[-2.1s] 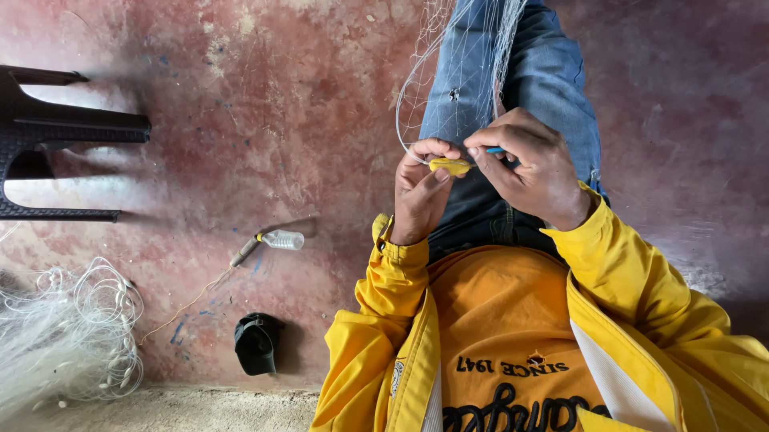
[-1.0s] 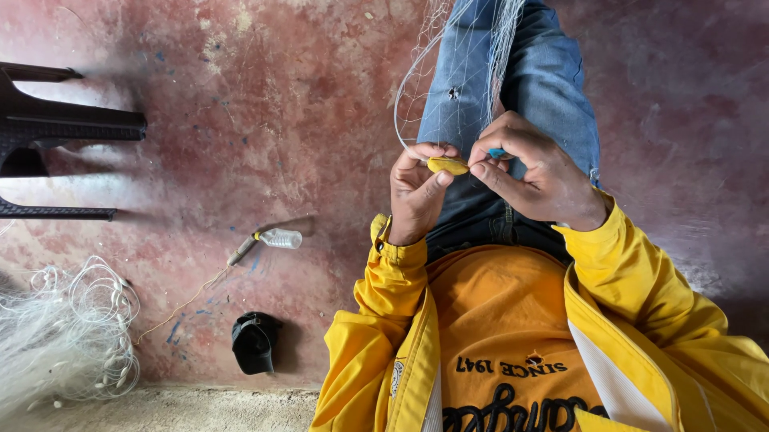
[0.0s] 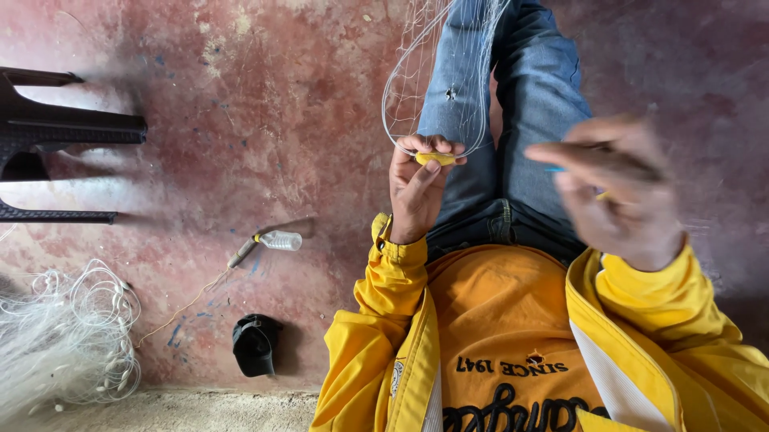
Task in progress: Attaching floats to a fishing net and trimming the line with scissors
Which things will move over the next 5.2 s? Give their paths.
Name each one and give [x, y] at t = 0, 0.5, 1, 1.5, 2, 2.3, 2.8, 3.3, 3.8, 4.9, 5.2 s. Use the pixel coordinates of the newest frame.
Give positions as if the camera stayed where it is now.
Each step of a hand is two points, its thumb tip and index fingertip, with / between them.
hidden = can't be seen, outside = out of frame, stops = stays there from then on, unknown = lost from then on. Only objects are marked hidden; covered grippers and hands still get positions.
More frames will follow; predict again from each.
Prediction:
yellow oval float: [436, 158] [440, 160] [441, 160] [440, 161] [438, 162] [429, 159] [419, 165] [421, 167] [442, 172] [437, 169] [434, 167]
blue netting needle: [577, 178] [492, 158] [478, 160] [472, 152] [583, 181] [649, 203] [634, 263] [523, 191] [459, 150] [557, 246] [554, 233]
left hand: [436, 162]/[427, 151] [442, 166]/[434, 151] [448, 165]/[440, 150] [452, 164]/[451, 154] [439, 168]/[445, 164] [427, 157]/[429, 161] [444, 164]/[427, 167] [439, 152]/[439, 168] [427, 152]/[431, 180] [425, 154]/[429, 171] [420, 154]/[425, 168]
right hand: [559, 168]/[542, 146] [483, 155]/[481, 146] [470, 161]/[463, 145] [465, 155]/[464, 141] [614, 189]/[617, 162] [665, 211]/[664, 197] [625, 261]/[606, 258] [504, 203]/[472, 238] [458, 144]/[456, 142] [557, 246]/[535, 242] [561, 235]/[535, 231]

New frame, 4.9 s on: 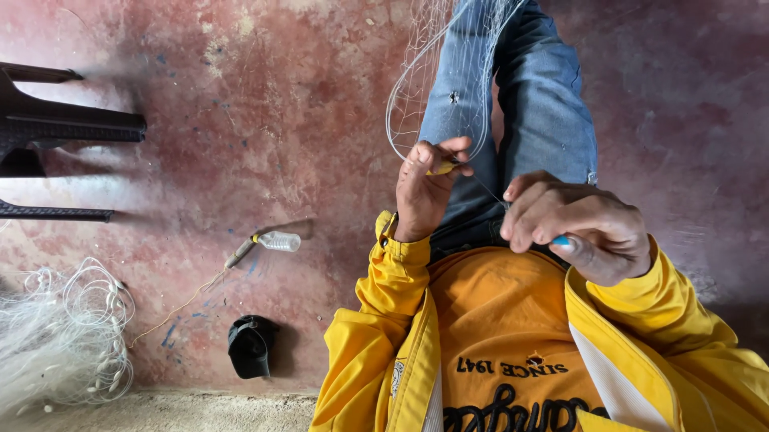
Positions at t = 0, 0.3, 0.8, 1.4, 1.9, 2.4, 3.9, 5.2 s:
yellow oval float: [440, 169] [437, 168] [435, 167] [432, 169] [432, 167] [430, 167] [409, 171] [419, 176]
blue netting needle: [561, 242] [557, 230] [580, 280] [620, 283] [646, 286] [616, 239] [530, 160] [456, 168]
white fishing net with rope: [440, 80] [434, 81] [431, 82] [430, 82] [433, 82] [432, 82] [419, 86] [434, 87]
left hand: [429, 155]/[432, 171] [424, 155]/[429, 168] [423, 156]/[426, 165] [421, 154]/[424, 171] [420, 152]/[421, 171] [424, 156]/[422, 166] [421, 165]/[416, 170] [430, 159]/[430, 156]
right hand: [561, 243]/[539, 239] [564, 232]/[539, 229] [592, 278]/[562, 278] [631, 277]/[597, 278] [658, 286]/[621, 278] [610, 240]/[592, 228] [503, 168]/[510, 172] [462, 164]/[453, 160]

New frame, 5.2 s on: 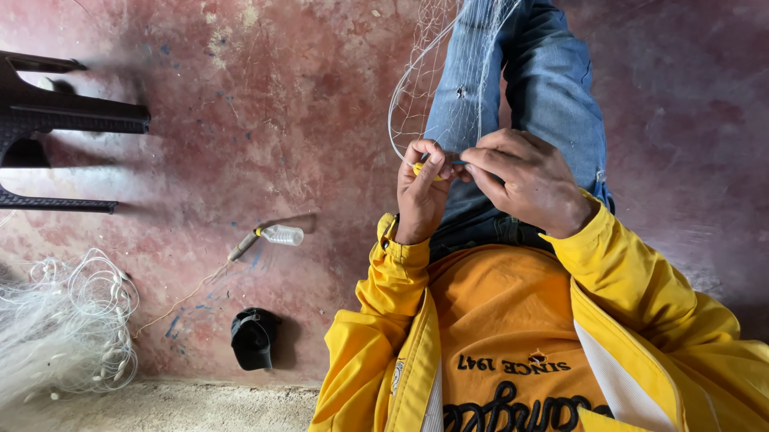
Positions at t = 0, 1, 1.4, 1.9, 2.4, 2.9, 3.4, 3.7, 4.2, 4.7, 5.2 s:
yellow oval float: [425, 172] [440, 174] [438, 168] [435, 172] [423, 164] [420, 167] [431, 165] [440, 167] [436, 178] [453, 180] [454, 181]
blue netting needle: [464, 164] [464, 166] [464, 193] [498, 205] [497, 224] [515, 229] [530, 205] [513, 216] [487, 171] [482, 172] [478, 185]
white fishing net with rope: [442, 80] [461, 81] [463, 82] [444, 86] [445, 84] [441, 83] [442, 81] [451, 81] [453, 83] [456, 83] [461, 83]
left hand: [437, 155]/[437, 152] [444, 158]/[448, 158] [452, 161]/[453, 161] [427, 157]/[432, 161] [446, 157]/[444, 146] [450, 148]/[450, 148] [435, 165]/[433, 160] [463, 180]/[443, 167] [456, 172]/[443, 183] [449, 163]/[445, 175] [444, 157]/[450, 176]
right hand: [470, 161]/[462, 157] [472, 166]/[467, 166] [456, 216]/[451, 200] [492, 216]/[480, 184] [472, 232]/[467, 213] [490, 230]/[485, 226] [512, 220]/[501, 210] [496, 231]/[477, 207] [483, 169]/[476, 154] [484, 170]/[470, 162] [467, 181]/[462, 172]

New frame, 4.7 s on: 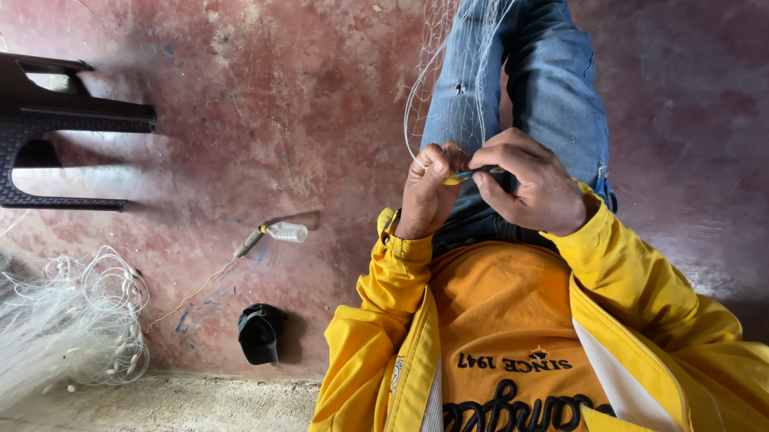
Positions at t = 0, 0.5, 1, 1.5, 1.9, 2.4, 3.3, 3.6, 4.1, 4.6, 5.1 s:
blue netting needle: [476, 173] [470, 187] [505, 228] [473, 173] [467, 185] [470, 213] [520, 204] [505, 219] [550, 212] [559, 196] [524, 223]
white fishing net with rope: [451, 83] [455, 83] [453, 87] [453, 88] [462, 89] [467, 88] [454, 84] [457, 84] [463, 89] [451, 85] [462, 87]
left hand: [445, 164]/[442, 175] [440, 157]/[446, 176] [434, 165]/[444, 181] [446, 169]/[450, 183] [445, 167]/[453, 185] [465, 173]/[464, 181] [446, 170]/[446, 173] [452, 172]/[452, 174] [455, 179]/[455, 185] [450, 176]/[452, 171] [483, 184]/[465, 178]
right hand: [478, 171]/[464, 163] [460, 183]/[456, 174] [483, 241]/[467, 234] [478, 171]/[471, 163] [473, 195]/[465, 176] [467, 241]/[454, 233] [493, 210]/[487, 179] [477, 229]/[472, 206] [514, 212]/[508, 202] [522, 197]/[513, 187] [491, 230]/[481, 201]

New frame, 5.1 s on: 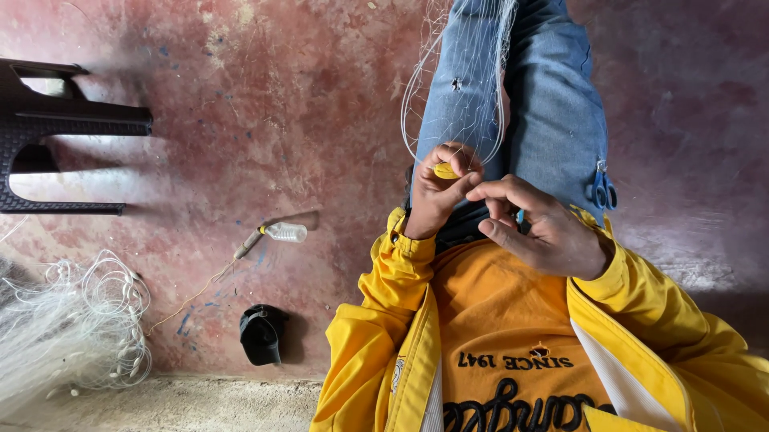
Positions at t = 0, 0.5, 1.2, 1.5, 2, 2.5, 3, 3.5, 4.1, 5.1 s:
yellow oval float: [446, 172] [438, 171] [439, 161] [438, 165] [434, 176] [429, 184] [432, 187] [443, 186] [450, 193] [453, 198]
blue netting needle: [520, 217] [523, 227] [549, 283] [564, 360] [536, 377] [523, 366] stops
blue-handled scissors: [603, 188] [603, 188] [603, 188] [603, 188] [603, 188] [603, 188] [599, 182] [602, 209] [540, 246] [516, 243]
white fishing net with rope: [455, 82] [450, 82] [443, 77] [443, 74] [446, 81] [441, 90] [442, 93] [444, 95] [452, 91] [460, 97]
left hand: [479, 178]/[460, 174] [474, 169]/[455, 174] [443, 162]/[449, 158] [441, 167]/[447, 162] [442, 182]/[456, 178] [440, 190]/[454, 188] [457, 193]/[459, 192] [478, 190]/[471, 186] [477, 197]/[482, 189] [486, 210]/[481, 201]
right hand: [486, 225]/[476, 196] [488, 218]/[473, 213] [532, 273]/[518, 265] [571, 352]/[514, 372] [539, 399]/[497, 403] [542, 317]/[527, 272] [592, 195]/[602, 171] [593, 235]/[598, 229] [540, 280]/[531, 240] [525, 280]/[501, 245]

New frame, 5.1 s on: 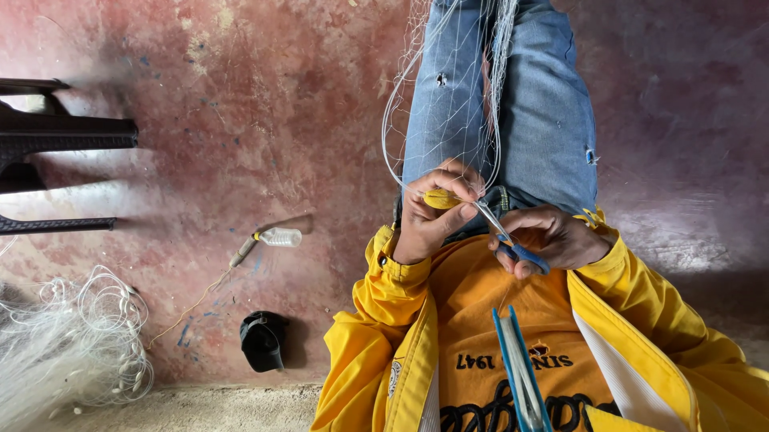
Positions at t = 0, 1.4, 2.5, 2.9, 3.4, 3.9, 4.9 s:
yellow oval float: [441, 199] [414, 173] [379, 163] [339, 159] [318, 154] [375, 124] [428, 105]
blue netting needle: [520, 373] [520, 373] [520, 373] [520, 373] [520, 373] [559, 262] [515, 92]
blue-handled scissors: [508, 240] [571, 169] [584, 169] [581, 165] [604, 154] stops
white fishing net with rope: [442, 96] [423, 85] [389, 69] [355, 62] [348, 49] [406, 13] outside
left hand: [475, 210]/[470, 201] [423, 178]/[427, 170] [382, 166]/[390, 159] [336, 165]/[342, 154] [315, 158]/[320, 148] [372, 125]/[382, 118] [431, 107]/[440, 102]
right hand: [519, 277]/[493, 243] [568, 205]/[565, 178] [569, 190]/[586, 154] [577, 189]/[587, 179] [573, 184]/[566, 132] [607, 283]/[562, 304] [520, 68]/[497, 70]

